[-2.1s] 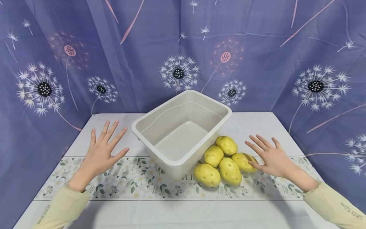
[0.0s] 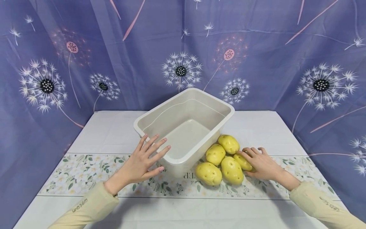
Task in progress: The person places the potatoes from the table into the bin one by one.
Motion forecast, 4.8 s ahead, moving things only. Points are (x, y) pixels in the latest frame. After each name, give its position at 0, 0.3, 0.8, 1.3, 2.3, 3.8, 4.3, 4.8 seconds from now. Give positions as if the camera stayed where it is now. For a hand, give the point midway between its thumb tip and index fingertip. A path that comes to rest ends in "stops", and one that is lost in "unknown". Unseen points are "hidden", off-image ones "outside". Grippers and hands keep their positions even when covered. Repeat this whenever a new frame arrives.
yellow potato: (244, 162) (244, 161) (248, 157) (248, 145) (237, 119) (196, 99) (192, 100) (173, 148)
right hand: (242, 163) (243, 162) (248, 157) (248, 145) (236, 121) (196, 101) (192, 101) (194, 99)

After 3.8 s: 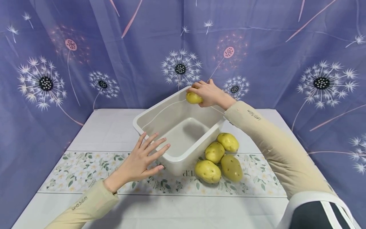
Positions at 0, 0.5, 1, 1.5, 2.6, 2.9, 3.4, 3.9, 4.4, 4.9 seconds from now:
yellow potato: (195, 97) (191, 98) (172, 145) stops
right hand: (195, 99) (191, 99) (193, 97) (202, 102) (229, 126) (231, 135) (222, 159) (208, 172) (204, 178) (205, 178)

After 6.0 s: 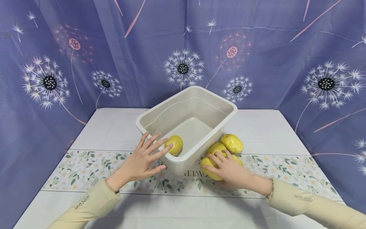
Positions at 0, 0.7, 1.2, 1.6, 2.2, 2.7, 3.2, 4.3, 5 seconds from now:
yellow potato: (212, 169) (224, 150) (233, 128) (219, 104) (203, 94) (200, 96) (199, 100) (208, 129) (208, 129)
right hand: (210, 175) (225, 156) (231, 133) (219, 110) (202, 99) (200, 99) (200, 102) (212, 111) (233, 134)

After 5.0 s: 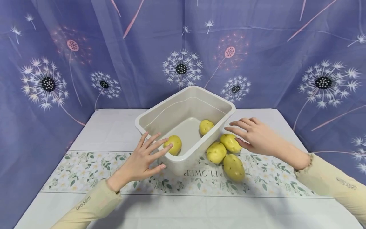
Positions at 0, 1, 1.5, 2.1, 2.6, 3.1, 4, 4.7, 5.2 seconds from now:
yellow potato: (233, 167) (233, 167) (233, 168) (235, 161) (240, 137) (239, 111) (207, 94) (196, 99) (194, 105)
right hand: (232, 133) (229, 169) (230, 174) (232, 168) (238, 143) (236, 117) (205, 99) (194, 104) (194, 106)

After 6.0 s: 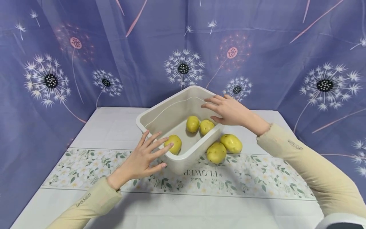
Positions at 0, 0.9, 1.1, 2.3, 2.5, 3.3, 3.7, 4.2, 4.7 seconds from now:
yellow potato: (216, 153) (216, 153) (216, 153) (219, 155) (222, 155) (227, 141) (219, 127) (204, 109) (197, 96)
right hand: (208, 112) (223, 151) (221, 158) (220, 159) (223, 160) (227, 148) (220, 132) (205, 112) (197, 99)

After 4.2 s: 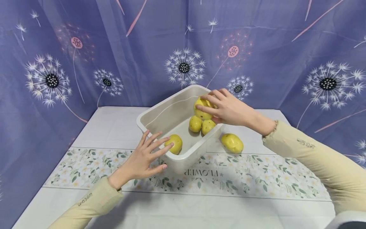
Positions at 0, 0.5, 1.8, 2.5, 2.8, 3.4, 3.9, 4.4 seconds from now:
yellow potato: (204, 108) (197, 96) (190, 113) stops
right hand: (205, 112) (197, 99) (199, 95) (212, 103) (221, 111) (239, 129) (236, 139) (231, 144)

